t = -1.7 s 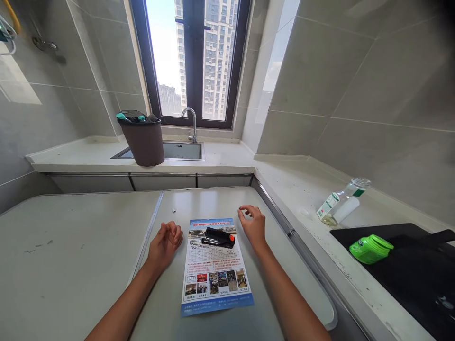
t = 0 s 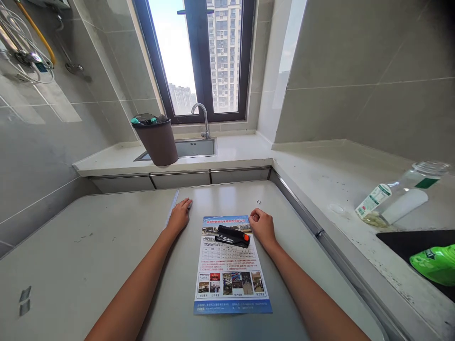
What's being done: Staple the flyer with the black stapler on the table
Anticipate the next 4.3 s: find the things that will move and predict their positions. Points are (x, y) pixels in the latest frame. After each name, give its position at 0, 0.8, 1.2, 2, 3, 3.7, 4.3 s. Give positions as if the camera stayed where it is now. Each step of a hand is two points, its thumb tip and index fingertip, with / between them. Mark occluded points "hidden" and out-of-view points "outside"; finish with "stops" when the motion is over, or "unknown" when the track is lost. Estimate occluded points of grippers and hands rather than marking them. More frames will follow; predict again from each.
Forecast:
black stapler: (232, 237) (228, 235) (228, 234) (228, 234) (229, 239) (224, 247) (254, 211)
blue and white printed flyer: (230, 262) (230, 262) (230, 262) (230, 262) (230, 262) (230, 262) (221, 278)
left hand: (187, 210)/(193, 203) (208, 233)/(213, 230) (211, 233)/(214, 230) (211, 233)/(215, 232) (209, 239)/(210, 229) (214, 245)/(215, 247) (208, 237)/(210, 230)
right hand: (253, 218)/(251, 219) (227, 238)/(225, 228) (228, 238)/(224, 229) (229, 238)/(224, 230) (230, 244)/(224, 233) (223, 250)/(216, 242) (256, 211)/(254, 205)

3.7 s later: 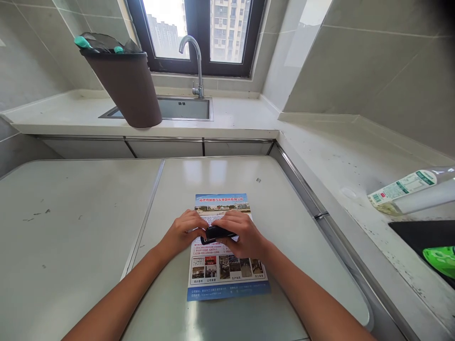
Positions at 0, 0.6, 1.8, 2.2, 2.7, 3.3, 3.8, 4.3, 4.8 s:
black stapler: (219, 233) (254, 192) (242, 210) (244, 214) (243, 219) (234, 221) stops
blue and white printed flyer: (225, 247) (212, 258) (210, 266) (210, 266) (207, 266) (212, 272) stops
left hand: (207, 230)/(208, 232) (200, 219)/(202, 210) (190, 210)/(191, 212) (190, 210)/(192, 211) (210, 244)/(223, 231) (214, 249)/(229, 234) stops
right hand: (219, 238)/(211, 229) (257, 192)/(254, 185) (240, 213)/(233, 206) (242, 217)/(234, 211) (240, 223)/(232, 217) (229, 224)/(219, 214) (228, 223)/(216, 215) stops

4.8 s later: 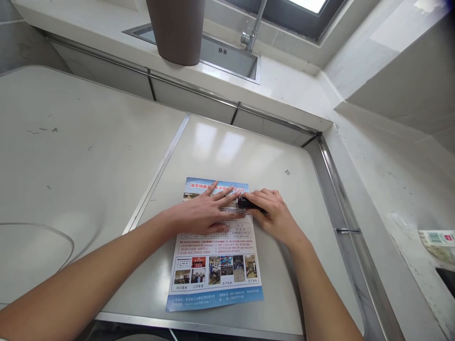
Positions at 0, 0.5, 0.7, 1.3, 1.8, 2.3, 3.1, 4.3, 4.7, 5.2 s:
black stapler: (247, 204) (246, 203) (245, 203) (246, 204) (246, 205) (241, 204) (282, 198) (295, 222) (311, 226) (310, 222)
blue and white printed flyer: (216, 242) (215, 244) (215, 242) (215, 243) (215, 242) (214, 242) (211, 243) (263, 234) (276, 233) (267, 224)
left hand: (228, 228)/(247, 219) (227, 229)/(246, 220) (227, 228)/(246, 218) (227, 228)/(247, 218) (227, 229)/(245, 216) (226, 228)/(245, 219) (226, 220)/(240, 212) (195, 154)/(179, 169) (193, 155)/(178, 169) (206, 174)/(201, 182)
right hand: (248, 207)/(239, 196) (248, 206)/(239, 196) (248, 207)/(239, 196) (247, 207)/(240, 197) (245, 207)/(238, 195) (250, 208)/(235, 196) (273, 200)/(268, 189) (281, 224)/(276, 216) (293, 225)/(285, 214) (291, 222)/(278, 205)

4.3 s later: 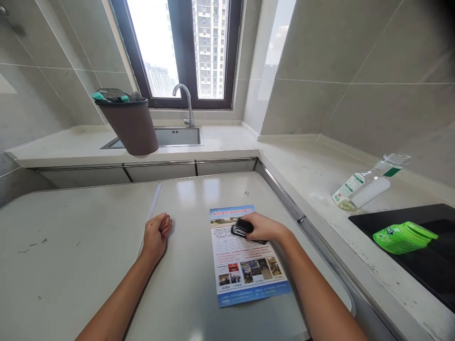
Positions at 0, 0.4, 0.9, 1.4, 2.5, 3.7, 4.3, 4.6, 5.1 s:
black stapler: (245, 230) (257, 229) (259, 227) (259, 228) (252, 220) (179, 232) stops
blue and white printed flyer: (245, 254) (256, 248) (248, 244) (248, 244) (248, 244) (248, 244) (169, 250) (175, 248) (175, 248)
small strip of staples: (247, 193) (247, 193) (247, 193) (247, 193) (247, 193) hidden hidden (172, 201) (173, 201)
left hand: (167, 213)/(158, 229) (166, 214)/(158, 230) (183, 223)/(181, 232) (182, 225)/(186, 229) (185, 223)/(182, 232) (165, 229)/(156, 240) (127, 222)/(124, 236) (130, 222)/(126, 236) (132, 222)/(128, 236)
right hand: (251, 237)/(245, 233) (262, 234)/(254, 228) (260, 233)/(247, 224) (260, 233)/(246, 223) (250, 223)/(250, 221) (222, 212)/(217, 196) (164, 219)/(163, 199) (170, 219)/(169, 200) (205, 203)/(212, 212)

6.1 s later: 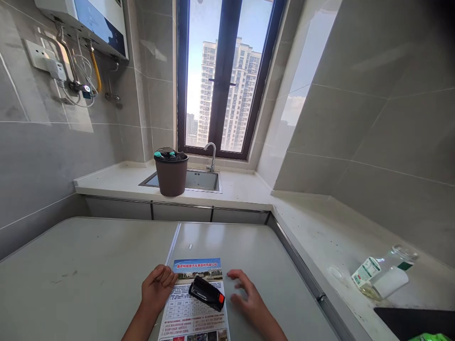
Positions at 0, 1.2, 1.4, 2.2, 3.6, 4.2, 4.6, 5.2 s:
black stapler: (207, 294) (244, 297) (239, 290) (232, 288) (231, 295) (242, 277) (233, 294) (236, 293)
left hand: (164, 267)/(155, 281) (208, 304)/(213, 290) (208, 304)/(214, 287) (215, 300)/(218, 289) (204, 275)/(214, 278) (202, 273)/(207, 269) (202, 269)/(206, 272) (212, 299)/(218, 291)
right hand: (232, 294)/(228, 277) (251, 311)/(243, 289) (245, 301)/(238, 283) (253, 282)/(249, 292) (235, 309)/(230, 308) (250, 284)/(247, 276) (241, 300)/(236, 288) (220, 313)/(211, 301)

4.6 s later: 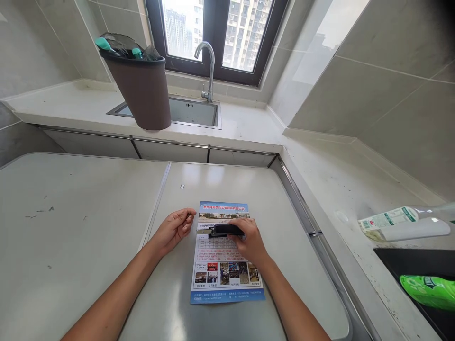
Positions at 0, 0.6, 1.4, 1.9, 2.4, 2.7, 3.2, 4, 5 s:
left hand: (189, 211)/(195, 213) (199, 239)/(208, 230) (186, 232)/(198, 225) (186, 212)/(189, 218) (181, 193)/(181, 184) (182, 193)/(185, 189) (188, 207)/(193, 206) (201, 221)/(202, 220) (207, 232)/(202, 229)
right hand: (232, 234)/(228, 226) (208, 250)/(197, 243) (254, 188)/(253, 191) (265, 185)/(263, 186) (263, 186)/(261, 188) (262, 186)/(260, 188) (262, 187)/(259, 190) (226, 228)/(223, 220) (224, 232)/(222, 225)

